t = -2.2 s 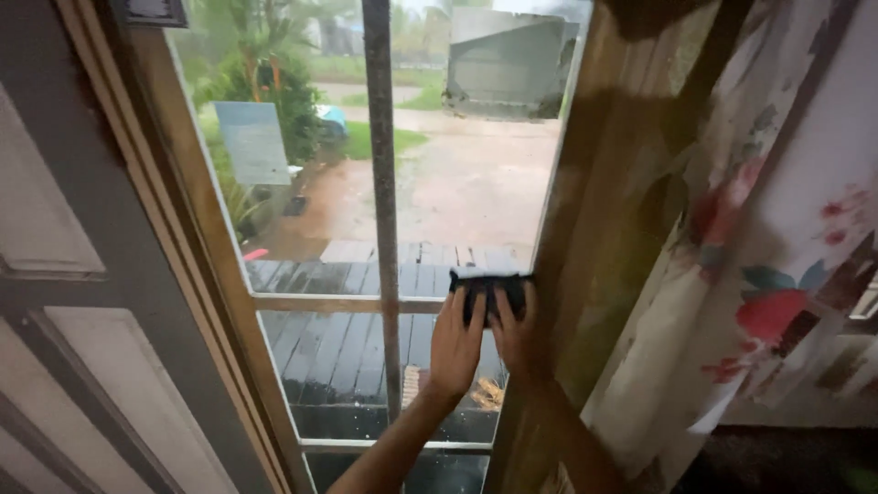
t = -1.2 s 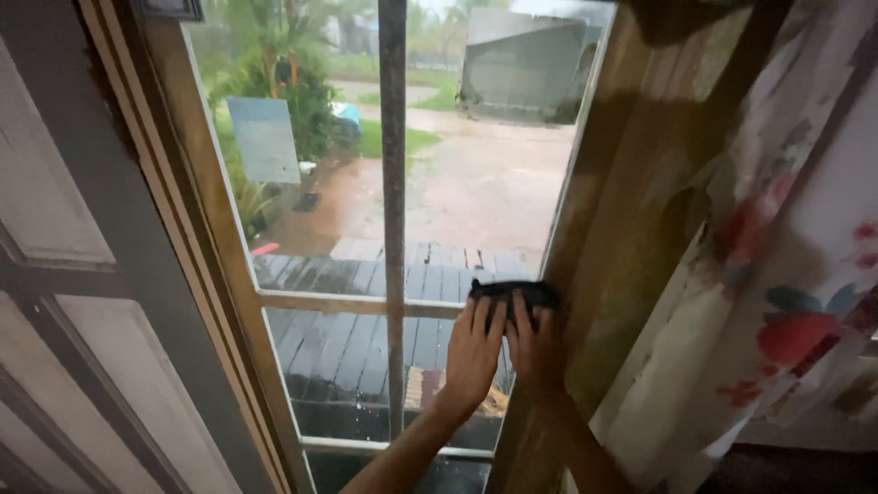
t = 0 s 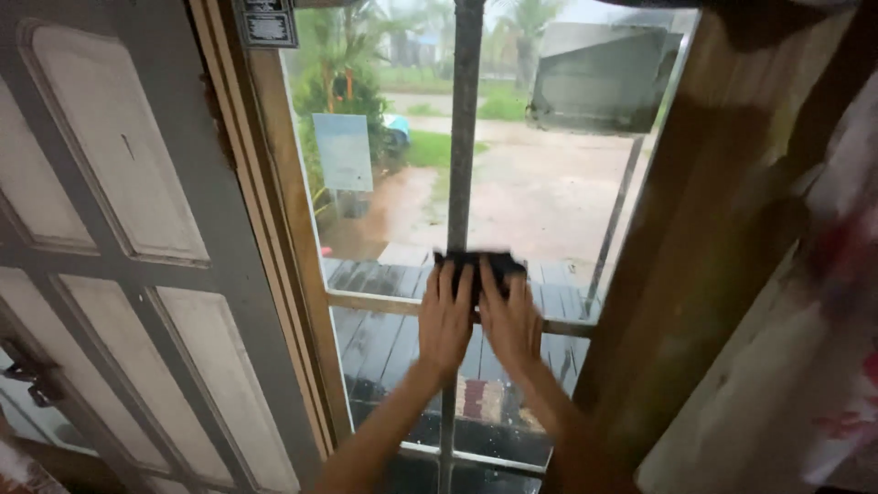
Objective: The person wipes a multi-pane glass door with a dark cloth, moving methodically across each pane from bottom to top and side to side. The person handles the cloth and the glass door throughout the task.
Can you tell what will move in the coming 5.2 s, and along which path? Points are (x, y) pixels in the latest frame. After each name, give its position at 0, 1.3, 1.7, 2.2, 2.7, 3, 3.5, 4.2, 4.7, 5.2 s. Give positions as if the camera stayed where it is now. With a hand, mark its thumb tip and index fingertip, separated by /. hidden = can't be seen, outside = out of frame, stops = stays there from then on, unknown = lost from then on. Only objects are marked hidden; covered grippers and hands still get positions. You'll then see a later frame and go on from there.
dark cleaning cloth: (479, 274) (449, 271) (417, 32) (412, 261) (386, 63) (308, 23) (320, 254) (283, 39) (339, 171) (369, 215)
left hand: (464, 290)/(471, 262) (442, 297)/(441, 260) (403, 78)/(406, 22) (403, 295)/(402, 245) (372, 102)/(369, 49) (296, 70)/(295, 18) (312, 275)/(310, 239) (266, 85)/(265, 29) (324, 197)/(329, 160) (372, 265)/(360, 201)
right hand: (480, 289)/(493, 266) (455, 290)/(449, 260) (412, 73)/(433, 18) (422, 273)/(409, 244) (381, 101)/(387, 43) (330, 66)/(302, 2) (332, 267)/(311, 240) (301, 76)/(287, 16) (353, 193)/(335, 152) (374, 235)/(365, 194)

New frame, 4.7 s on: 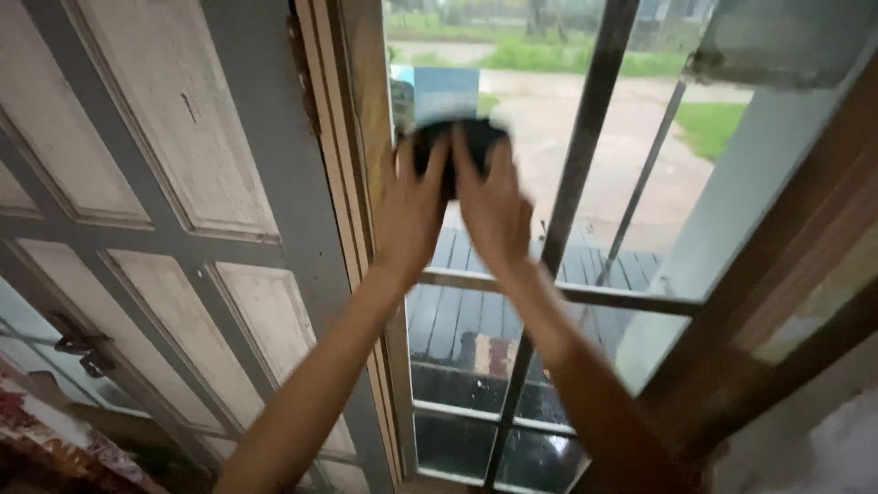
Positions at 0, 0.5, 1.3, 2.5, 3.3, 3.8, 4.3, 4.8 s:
dark cleaning cloth: (454, 150) (485, 201) (540, 210) (716, 93) (789, 81) outside (746, 237) (725, 255)
left hand: (433, 181)/(448, 138) (480, 256)/(479, 186) (514, 228)/(536, 195) (679, 133)/(719, 84) (756, 124)/(808, 72) (808, 17)/outside (704, 256)/(769, 222) (709, 277)/(752, 246)
right hand: (465, 175)/(454, 128) (489, 224)/(488, 178) (542, 232)/(548, 187) (699, 122)/(743, 85) (742, 126)/(820, 73) (873, 17)/outside (748, 256)/(769, 220) (705, 282)/(741, 242)

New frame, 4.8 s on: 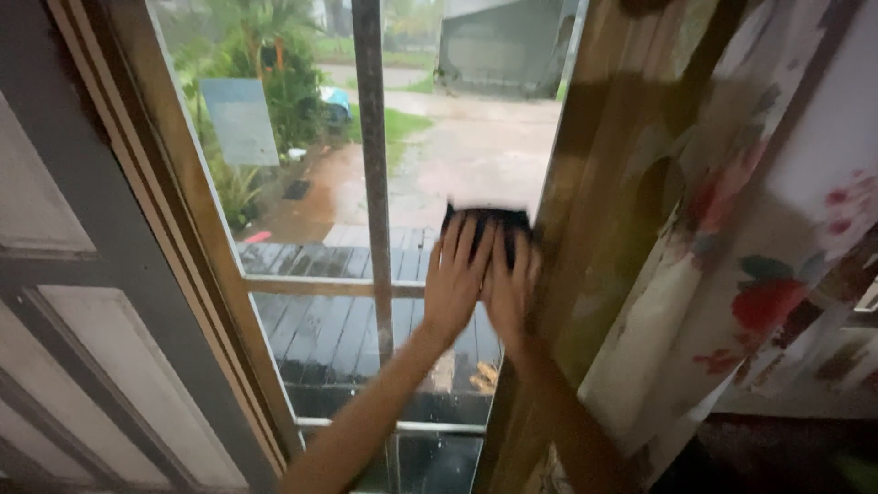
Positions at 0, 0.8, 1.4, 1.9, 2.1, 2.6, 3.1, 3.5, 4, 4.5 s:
dark cleaning cloth: (486, 235) (499, 133) (476, 240) (491, 113) (488, 119) (491, 138) (496, 251) (514, 173) (516, 146) (495, 288)
left hand: (478, 255)/(493, 223) (483, 159)/(499, 119) (459, 262)/(476, 232) (478, 142)/(488, 103) (475, 153)/(483, 109) (477, 162)/(491, 127) (484, 260)/(497, 230) (491, 194)/(516, 156) (502, 170)/(517, 137) (483, 301)/(493, 279)
right hand: (478, 259)/(499, 223) (508, 168)/(510, 116) (481, 263)/(483, 230) (502, 150)/(500, 105) (499, 149)/(499, 112) (505, 168)/(499, 133) (510, 260)/(504, 237) (524, 197)/(520, 164) (519, 175)/(523, 138) (508, 302)/(501, 283)

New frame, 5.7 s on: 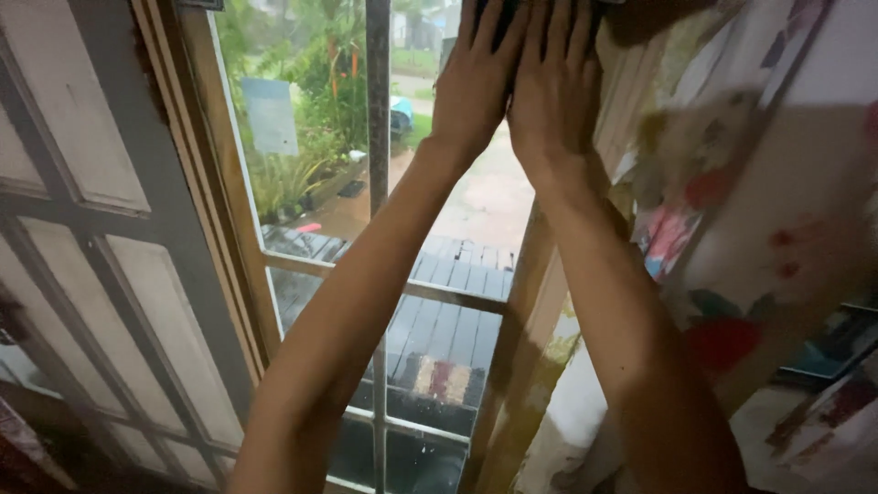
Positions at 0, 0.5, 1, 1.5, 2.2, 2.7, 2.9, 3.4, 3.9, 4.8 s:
dark cleaning cloth: (528, 16) (540, 117) (512, 308) (497, 78) (444, 277) (397, 47) (377, 145) (385, 101) (374, 29) outside
left hand: (513, 55)/outside (507, 149)/(538, 112) (491, 327)/(509, 302) (460, 122)/(490, 75) (423, 300)/(443, 269) (382, 91)/(392, 46) (363, 172)/(372, 132) (373, 155)/(381, 107) (370, 80)/(364, 26) (427, 36)/outside
right hand: (530, 63)/outside (533, 149)/(550, 109) (515, 326)/(517, 300) (502, 112)/(499, 79) (453, 296)/(448, 267) (408, 84)/(402, 40) (385, 173)/(378, 136) (389, 125)/(385, 87) (382, 59)/(377, 12) (437, 28)/outside

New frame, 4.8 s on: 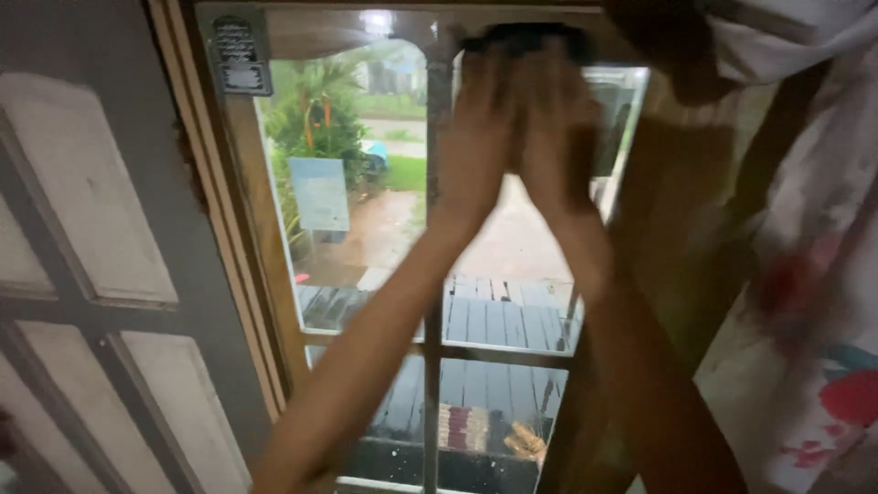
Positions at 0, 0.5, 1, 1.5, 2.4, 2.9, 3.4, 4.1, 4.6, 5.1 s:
dark cleaning cloth: (524, 60) (456, 64) (639, 76) (614, 305) (588, 211) (416, 71) (257, 75) (283, 356) (247, 127) (292, 320)
left hand: (512, 106)/(519, 62) (454, 120)/(452, 71) (611, 123)/(637, 80) (581, 323)/(616, 296) (561, 235)/(588, 200) (402, 117)/(402, 65) (256, 121)/(240, 70) (282, 373)/(279, 349) (250, 165)/(242, 124) (289, 338)/(290, 304)
right hand: (523, 97)/(527, 59) (459, 106)/(460, 62) (637, 114)/(658, 74) (608, 314)/(615, 286) (592, 242)/(594, 202) (419, 112)/(420, 60) (276, 125)/(250, 66) (294, 359)/(295, 336) (255, 157)/(248, 127) (308, 333)/(301, 304)

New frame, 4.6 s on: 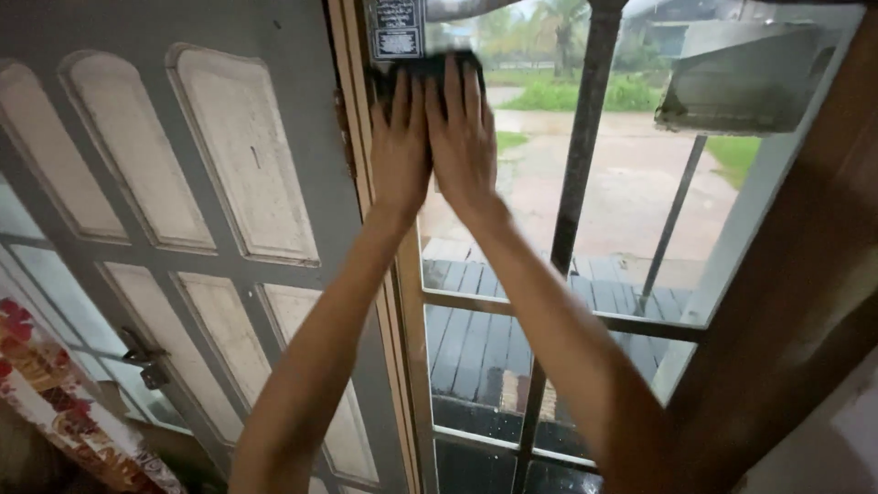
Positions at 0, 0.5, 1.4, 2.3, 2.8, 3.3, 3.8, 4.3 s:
dark cleaning cloth: (427, 85) (455, 275) (496, 298) (539, 223) (568, 123) (597, 217) (638, 186) (688, 211)
left hand: (418, 124)/(425, 82) (447, 294)/(458, 260) (481, 309)/(500, 277) (533, 251)/(541, 207) (547, 152)/(569, 105) (580, 235)/(604, 200) (619, 206)/(651, 167) (646, 240)/(702, 195)
right hand: (433, 115)/(431, 85) (467, 289)/(464, 261) (510, 309)/(504, 282) (545, 241)/(546, 211) (579, 155)/(575, 111) (599, 244)/(597, 211) (638, 205)/(646, 169) (685, 240)/(690, 204)

